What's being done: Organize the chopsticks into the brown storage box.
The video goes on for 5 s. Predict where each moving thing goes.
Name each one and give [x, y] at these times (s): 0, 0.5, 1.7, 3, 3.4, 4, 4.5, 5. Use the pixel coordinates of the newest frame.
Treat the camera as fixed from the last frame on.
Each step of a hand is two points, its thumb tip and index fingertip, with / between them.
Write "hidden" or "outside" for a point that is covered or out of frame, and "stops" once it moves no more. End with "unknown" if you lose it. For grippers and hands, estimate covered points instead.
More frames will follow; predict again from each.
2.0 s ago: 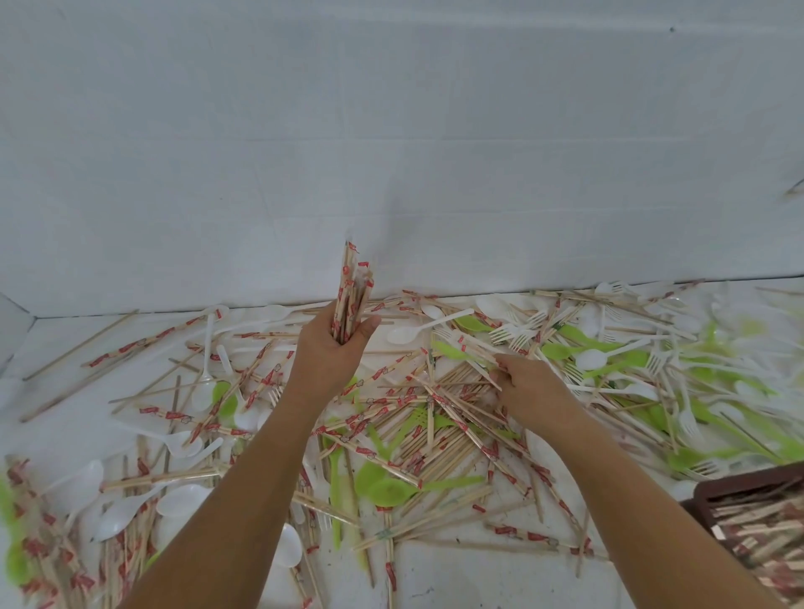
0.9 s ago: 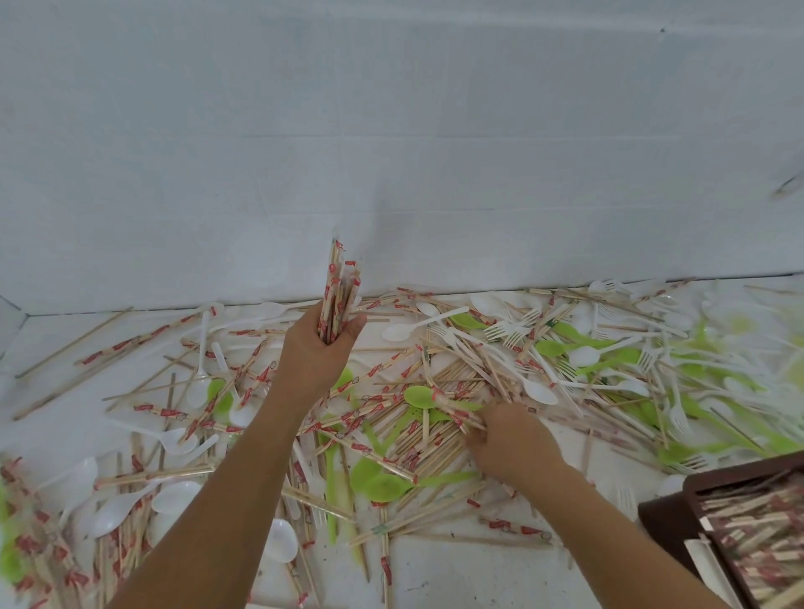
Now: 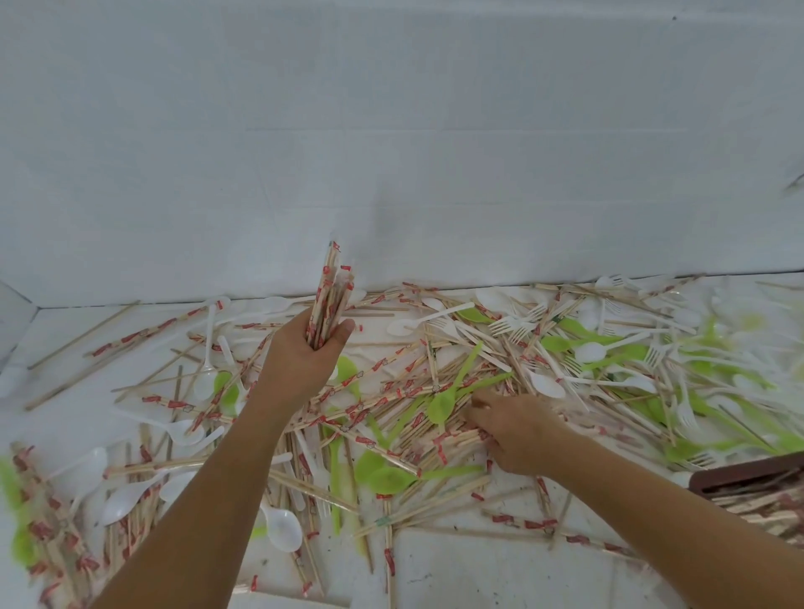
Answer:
bundle of wrapped chopsticks: [328, 301] [322, 313] [332, 541] [385, 569] [354, 520] [312, 489] [395, 548] [412, 547]
bundle of wrapped chopsticks: [459, 433] [450, 460] [565, 447] [525, 511] [604, 446] [614, 470] [573, 517] [487, 542]
left hand: [349, 320]/[337, 341] [346, 332]/[325, 362] [380, 539]/[347, 566] [391, 592]/[390, 605] [373, 525]/[373, 520] [367, 476]/[361, 467] [446, 551]/[429, 553] [448, 555]/[443, 582]
right hand: [488, 433]/[458, 408] [490, 449]/[472, 434] [583, 456]/[576, 452] [540, 542]/[544, 535] [566, 451]/[554, 480] [567, 468]/[551, 508] [494, 541]/[513, 549] [446, 541]/[451, 578]

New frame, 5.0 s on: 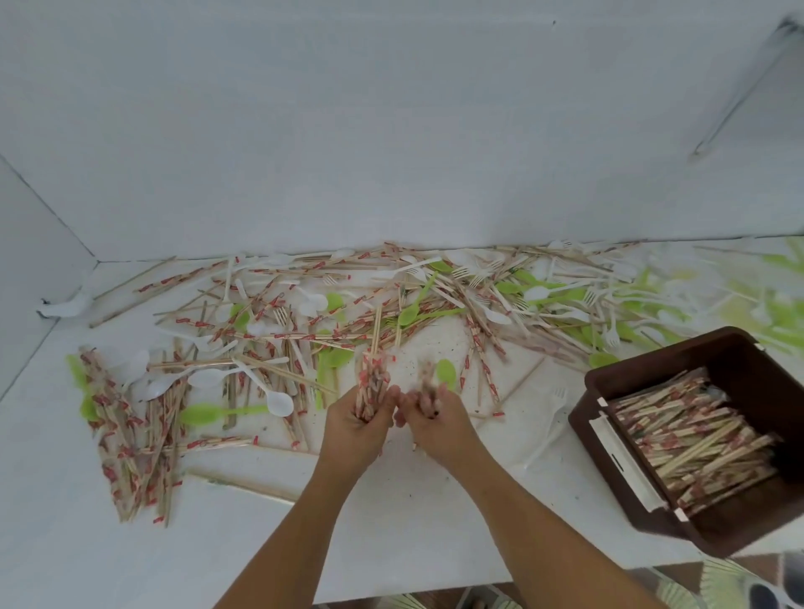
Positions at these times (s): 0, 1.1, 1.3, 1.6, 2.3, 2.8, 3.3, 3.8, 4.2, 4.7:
bundle of wrapped chopsticks: [369, 387] [692, 405] [687, 411] [687, 417] hidden hidden hidden hidden hidden hidden
bundle of wrapped chopsticks: [427, 392] [696, 448] [699, 444] [726, 448] hidden hidden hidden hidden hidden hidden
bundle of wrapped chopsticks: hidden hidden hidden hidden hidden hidden [359, 274] [346, 277] [323, 266] [330, 286]
bundle of wrapped chopsticks: hidden hidden hidden hidden hidden hidden [489, 260] [500, 227] [503, 287] [498, 310]
left hand: [394, 389]/[392, 415] [695, 417]/[685, 396] [673, 414]/[683, 391] [671, 376]/[676, 359] [389, 326]/[364, 318] [370, 306]/[366, 302] [355, 283]/[349, 282] [343, 273]/[340, 277] [321, 268]/[316, 275] [353, 309]/[344, 302]
right hand: [398, 394]/[401, 420] [740, 464]/[688, 437] [739, 447]/[697, 443] [723, 401]/[727, 408] [468, 323]/[472, 311] [468, 314]/[470, 310] [481, 276]/[482, 284] [488, 247]/[500, 266] [489, 249]/[504, 281] [477, 283]/[489, 329]

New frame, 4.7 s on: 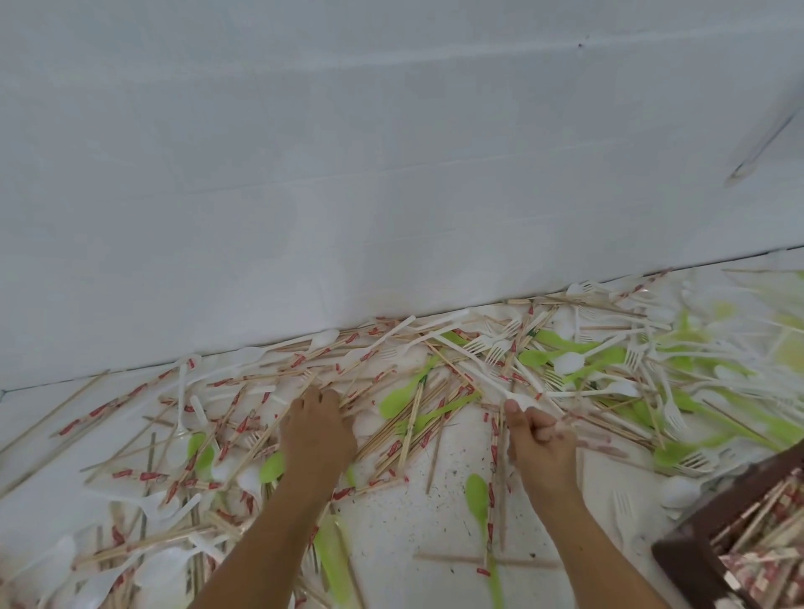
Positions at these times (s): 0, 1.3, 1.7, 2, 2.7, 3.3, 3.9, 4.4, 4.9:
bundle of wrapped chopsticks: [314, 392] [371, 367] [374, 339] [373, 338] [378, 343] [395, 381] [387, 388] [382, 386] [404, 411]
bundle of wrapped chopsticks: [546, 429] [575, 408] [554, 394] [513, 381] [457, 419] [438, 439] [434, 447] [427, 449] [422, 448]
left hand: [347, 419]/[334, 408] [377, 387]/[362, 385] [366, 365]/[362, 375] [367, 361]/[355, 355] [370, 352]/[367, 364] [389, 399]/[385, 406] [371, 408]/[371, 409] [376, 389]/[363, 407] [402, 421]/[389, 424]
right hand: [517, 401]/[533, 446] [531, 386]/[531, 375] [523, 367]/[517, 395] [479, 374]/[518, 407] [479, 412]/[443, 385] [479, 419]/[454, 404] [470, 428]/[453, 419] [465, 430]/[448, 420] [459, 436]/[439, 417]

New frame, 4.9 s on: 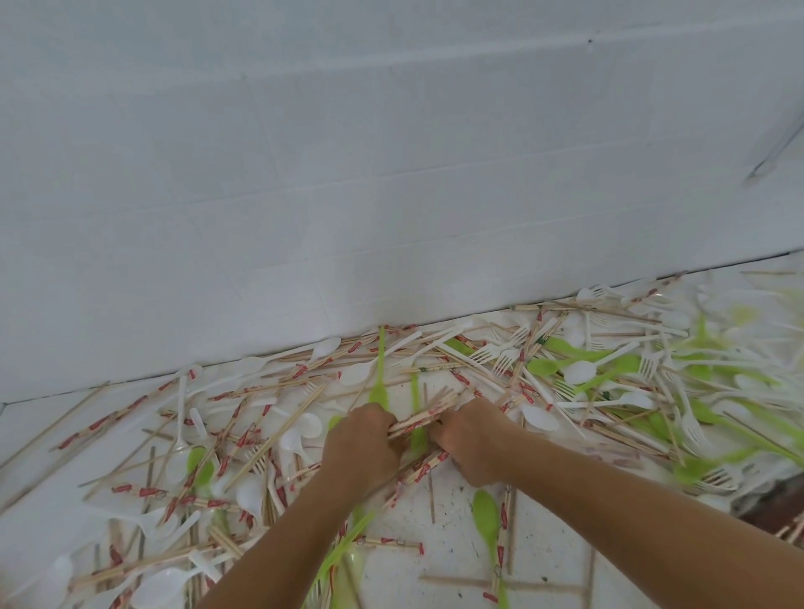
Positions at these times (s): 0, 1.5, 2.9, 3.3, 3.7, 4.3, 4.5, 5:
bundle of wrapped chopsticks: [408, 423] [436, 425] [316, 396] [364, 576] [399, 607] [447, 431] [451, 425] [468, 412]
bundle of wrapped chopsticks: [427, 462] [475, 471] [564, 404] [494, 572] outside [521, 436] [509, 439] [601, 477]
left hand: [406, 434]/[392, 437] [413, 444]/[416, 436] [358, 396]/[352, 418] [417, 569]/outside [430, 596]/outside [459, 459]/[434, 469] [445, 460]/[438, 466] [480, 427]/[477, 433]
right hand: [465, 450]/[444, 430] [502, 463]/[501, 461] [519, 449]/[529, 437] [436, 576]/[456, 599] [437, 605]/outside [521, 451]/[531, 469] [513, 461]/[523, 467] [567, 449]/[560, 461]

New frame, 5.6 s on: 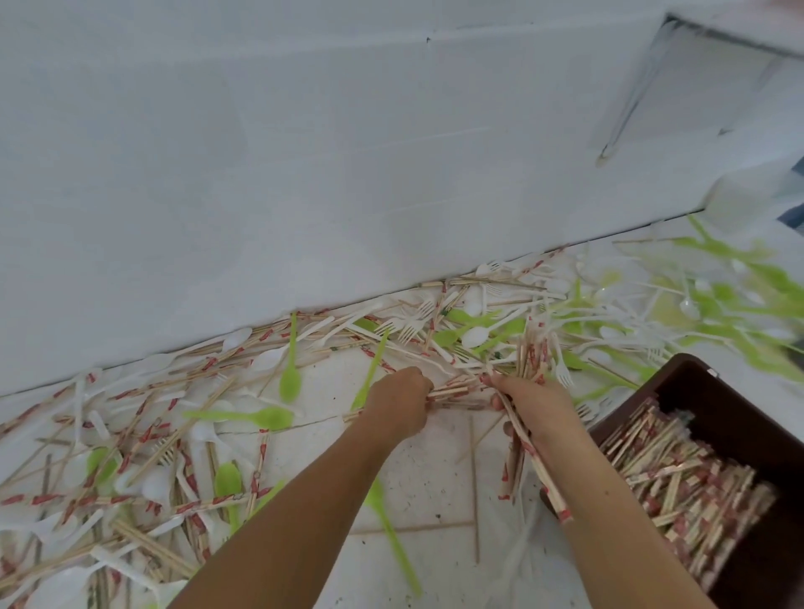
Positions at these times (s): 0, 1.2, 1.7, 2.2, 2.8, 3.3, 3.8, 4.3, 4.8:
bundle of wrapped chopsticks: [437, 394] [330, 405] [214, 474] [238, 549] outside outside outside outside outside
bundle of wrapped chopsticks: [525, 408] [514, 379] [425, 438] [364, 523] [383, 588] outside outside outside outside
left hand: [427, 401]/[425, 396] [286, 413]/[280, 436] [244, 509]/[259, 514] [291, 566]/[276, 572] [329, 595]/outside outside outside outside outside
right hand: [488, 373]/[488, 399] [481, 359]/[484, 356] [365, 399]/[375, 411] [307, 506]/[334, 545] [314, 591]/outside outside outside outside outside

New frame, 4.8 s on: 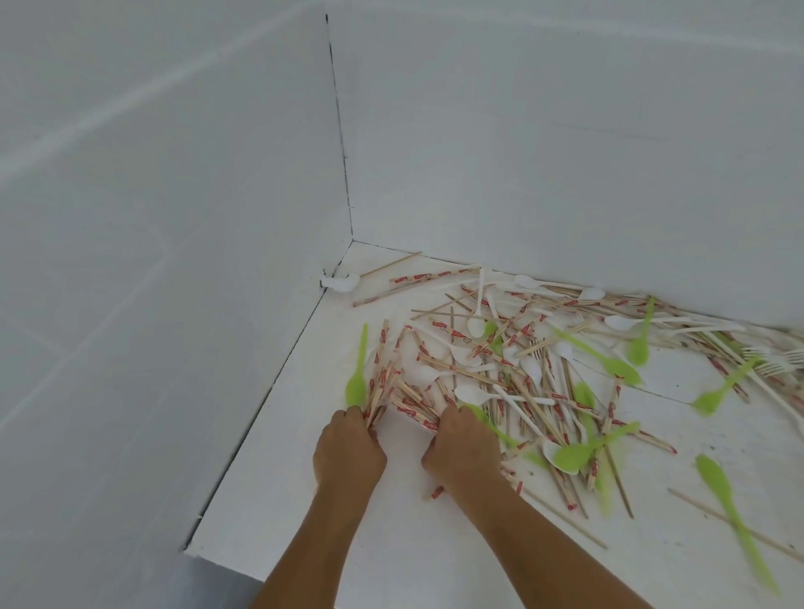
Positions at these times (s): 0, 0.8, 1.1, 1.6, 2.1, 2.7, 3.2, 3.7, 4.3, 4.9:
bundle of wrapped chopsticks: [377, 399] [373, 380] [371, 379] [357, 360] [377, 402] [386, 380] [402, 379] [379, 383] [407, 411] [386, 403]
bundle of wrapped chopsticks: [421, 404] [444, 395] [495, 374] [508, 344] [454, 393] [483, 370] [491, 360] [513, 346] [429, 298] [423, 353]
white plastic spoon: hidden hidden hidden [392, 337] [457, 414] [461, 348] [463, 334] [482, 324] hidden hidden
left hand: [371, 428]/[361, 424] [368, 427]/[357, 410] [371, 413]/[374, 415] [391, 388]/[386, 382] [391, 415]/[396, 402] [414, 396]/[411, 402] [421, 395]/[425, 394] [405, 403]/[404, 380] [431, 415]/[408, 432] [409, 409]/[410, 421]
right hand: [438, 440]/[443, 425] [462, 432]/[461, 427] [485, 383]/[476, 383] [475, 360]/[470, 368] [435, 408]/[438, 421] [437, 376]/[443, 381] [440, 366]/[450, 369] [469, 352]/[478, 353] [395, 331]/[395, 315] [404, 371]/[403, 379]

